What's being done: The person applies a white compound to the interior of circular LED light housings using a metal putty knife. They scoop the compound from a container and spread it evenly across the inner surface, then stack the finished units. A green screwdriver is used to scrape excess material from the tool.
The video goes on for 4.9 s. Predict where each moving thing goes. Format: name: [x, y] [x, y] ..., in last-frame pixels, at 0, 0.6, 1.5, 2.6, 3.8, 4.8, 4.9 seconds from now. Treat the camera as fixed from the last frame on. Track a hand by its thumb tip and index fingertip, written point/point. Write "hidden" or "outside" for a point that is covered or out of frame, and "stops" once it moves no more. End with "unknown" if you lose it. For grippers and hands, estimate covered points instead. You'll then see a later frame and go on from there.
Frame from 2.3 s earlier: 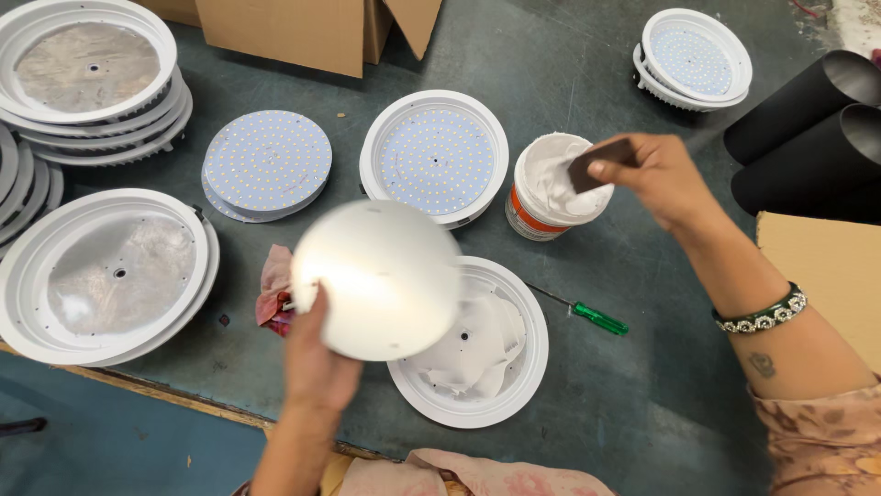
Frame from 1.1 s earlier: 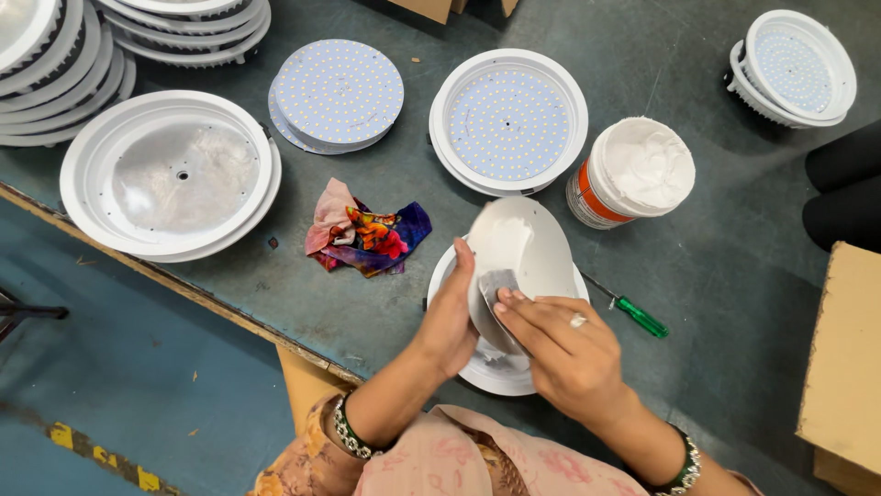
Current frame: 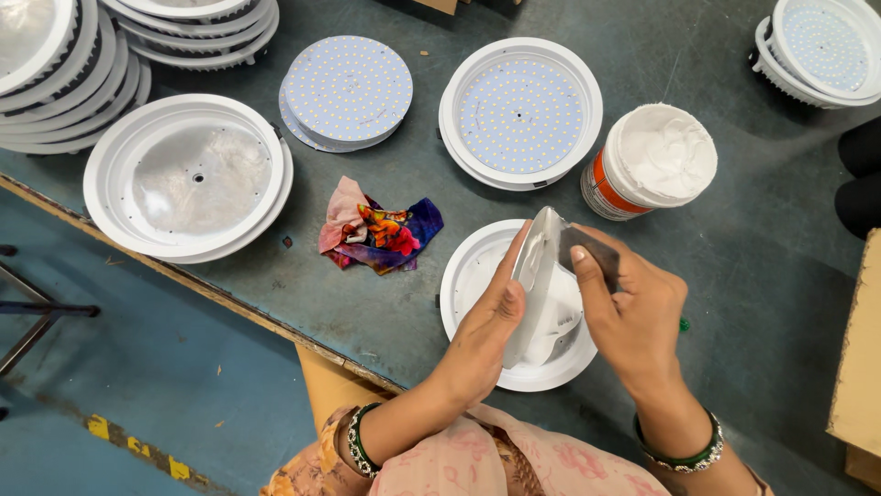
round LED board with metal back: [533, 287] [508, 283] [495, 288] [501, 296] [473, 251] [473, 258] [464, 261]
flat metal putty knife: [586, 254] [511, 251] [472, 297] [495, 345] [617, 267] [469, 257] [458, 305]
left hand: [509, 285]/[525, 231] [476, 255]/[504, 214] [433, 232]/[499, 223] [428, 237]/[498, 240] [379, 226]/[444, 208] [416, 260]/[471, 239] [403, 255]/[466, 236]
right hand: [578, 248]/[582, 227] [524, 277]/[517, 252] [498, 328]/[485, 304] [535, 369]/[505, 357] [630, 281]/[622, 262] [509, 275]/[478, 262] [503, 320]/[470, 309]

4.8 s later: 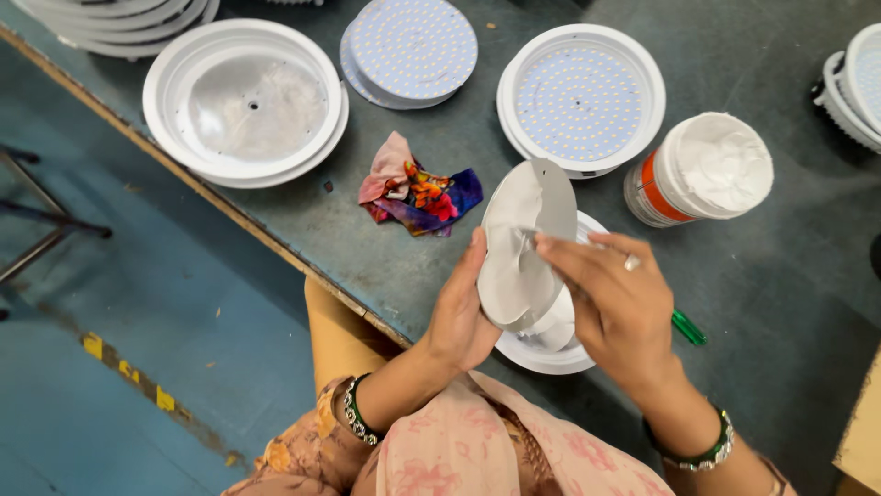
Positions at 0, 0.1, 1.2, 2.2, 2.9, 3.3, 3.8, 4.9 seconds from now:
round LED board with metal back: [527, 244] [519, 245] [541, 260] [521, 265] [610, 240] [602, 245] [582, 239] [538, 228]
flat metal putty knife: [534, 240] [512, 287] [551, 249] [739, 179] [788, 172] [760, 201] [626, 199] [568, 275]
left hand: [471, 236]/[526, 225] [459, 228]/[524, 221] [487, 237]/[541, 232] [456, 233]/[514, 230] [553, 190]/[610, 199] [542, 196]/[602, 204] [518, 204]/[585, 202] [475, 199]/[530, 184]
right hand: [570, 265]/[546, 246] [554, 310]/[527, 292] [571, 285]/[558, 257] [741, 187]/[726, 176] [782, 173]/[778, 157] [753, 203]/[749, 184] [666, 222]/[643, 206] [600, 303]/[579, 282]

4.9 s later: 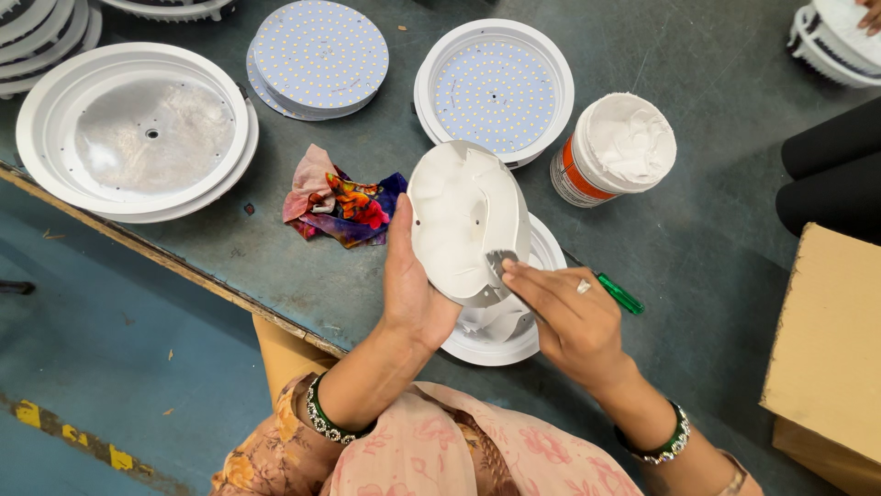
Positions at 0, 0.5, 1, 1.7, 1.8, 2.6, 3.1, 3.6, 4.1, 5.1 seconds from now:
round LED board with metal back: [469, 223] [477, 216] [463, 215] [472, 213] [462, 214] [498, 230] [486, 222] [482, 224] [480, 225] [495, 244]
flat metal putty knife: [502, 267] [528, 240] [521, 250] [522, 231] [508, 247] [528, 206] [539, 233] [530, 234] [525, 235] [542, 232]
left hand: [400, 201]/[457, 179] [404, 195]/[466, 177] [396, 197]/[450, 176] [408, 199]/[464, 181] [397, 200]/[449, 178] [441, 215]/[495, 199] [425, 208]/[480, 188] [422, 210]/[479, 193] [415, 211]/[472, 193] [432, 212]/[489, 202]
right hand: [537, 292]/[513, 274] [551, 258]/[537, 246] [539, 274]/[528, 257] [548, 247]/[531, 233] [541, 261]/[520, 246] [561, 225]/[539, 202] [566, 253]/[547, 226] [553, 258]/[535, 233] [546, 251]/[528, 230] [567, 249]/[551, 235]

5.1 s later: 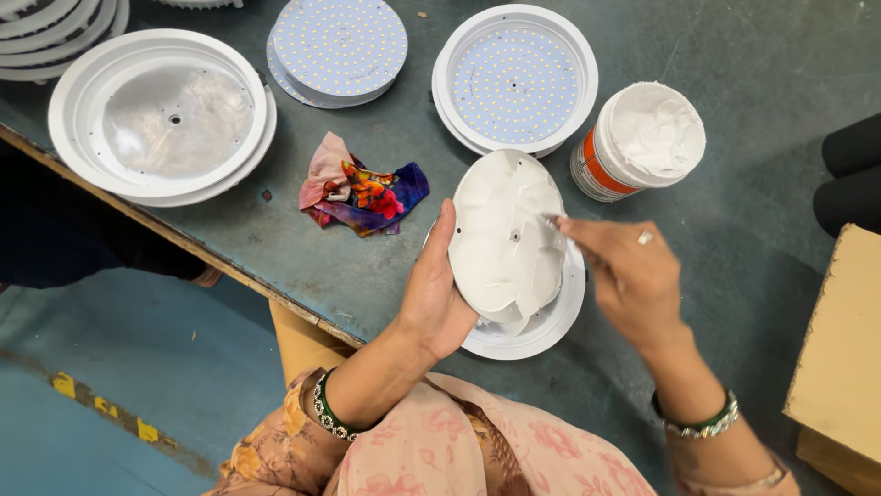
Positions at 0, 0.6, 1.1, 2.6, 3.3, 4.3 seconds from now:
round LED board with metal back: [508, 236] [479, 214] [498, 260] [505, 69] stops
flat metal putty knife: [556, 223] [602, 262] [725, 274] [666, 276] [619, 263] [717, 137]
white round light housing: [158, 114] [158, 114] [158, 114] [158, 114] [148, 110] [522, 262]
left hand: [444, 204]/[502, 193] [419, 183]/[475, 173] [510, 330]/[543, 292] [407, 59]/[377, 65] [237, 144]/[223, 127] [503, 275]/[511, 255]
right hand: [583, 240]/[566, 225] [628, 286]/[622, 269] [723, 276]/[738, 262] [684, 285]/[690, 282] [640, 266]/[639, 254] [728, 145]/[721, 128]

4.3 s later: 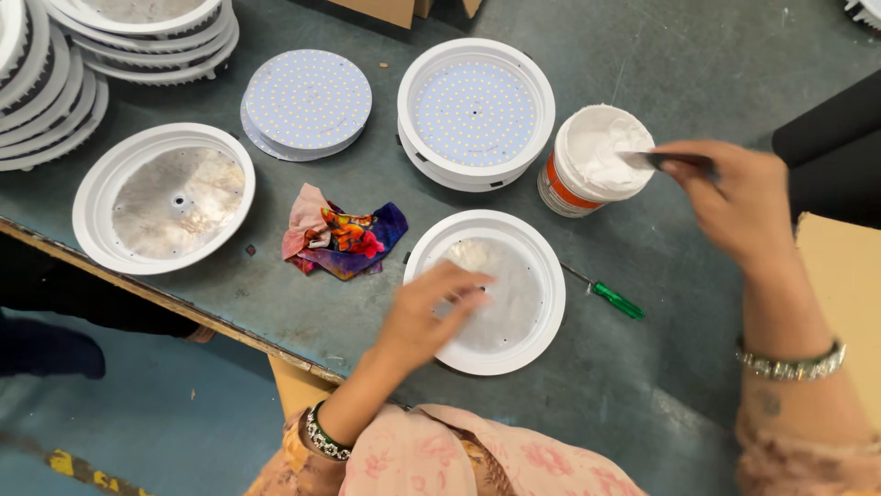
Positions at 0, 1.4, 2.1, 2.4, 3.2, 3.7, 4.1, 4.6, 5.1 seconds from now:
flat metal putty knife: [661, 161] [510, 248] [461, 253] [439, 264] [444, 262] [455, 290] [452, 294] [431, 269] [442, 314]
left hand: [477, 304]/[483, 284] [425, 250]/[420, 239] [413, 246]/[414, 248] [420, 246]/[417, 246] stops
right hand: [671, 168]/[663, 153] [524, 252]/[509, 239] [474, 267]/[465, 256] [447, 279]/[438, 270] [468, 278]/[445, 265] [488, 300]/[458, 289] [479, 309]/[451, 293] [451, 292]/[430, 275] [466, 339]/[439, 317]

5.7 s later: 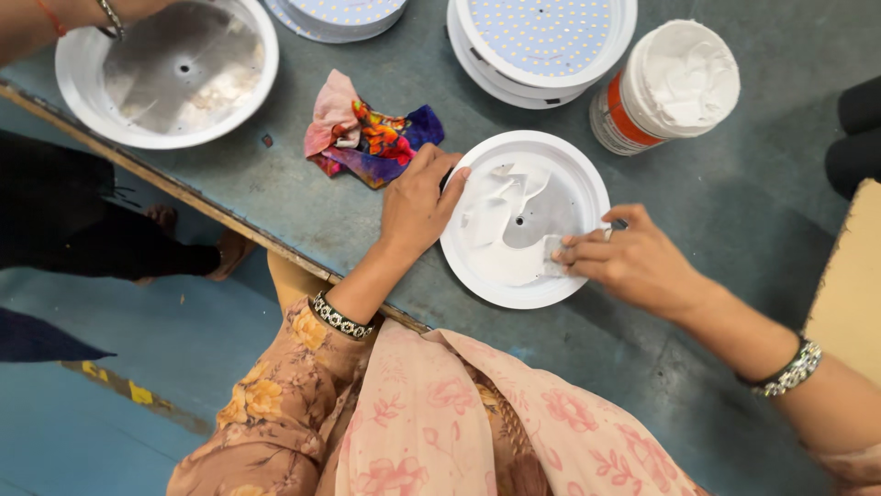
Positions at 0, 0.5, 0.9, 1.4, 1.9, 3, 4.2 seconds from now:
flat metal putty knife: [562, 254] [557, 203] [564, 226] [505, 211] [548, 261] [562, 251] [524, 252]
right hand: [592, 270]/[567, 267] [577, 228]/[555, 202] [599, 250]/[566, 226] [527, 228]/[497, 212] [575, 269]/[542, 256] [579, 281]/[559, 249] [540, 284]/[517, 252]

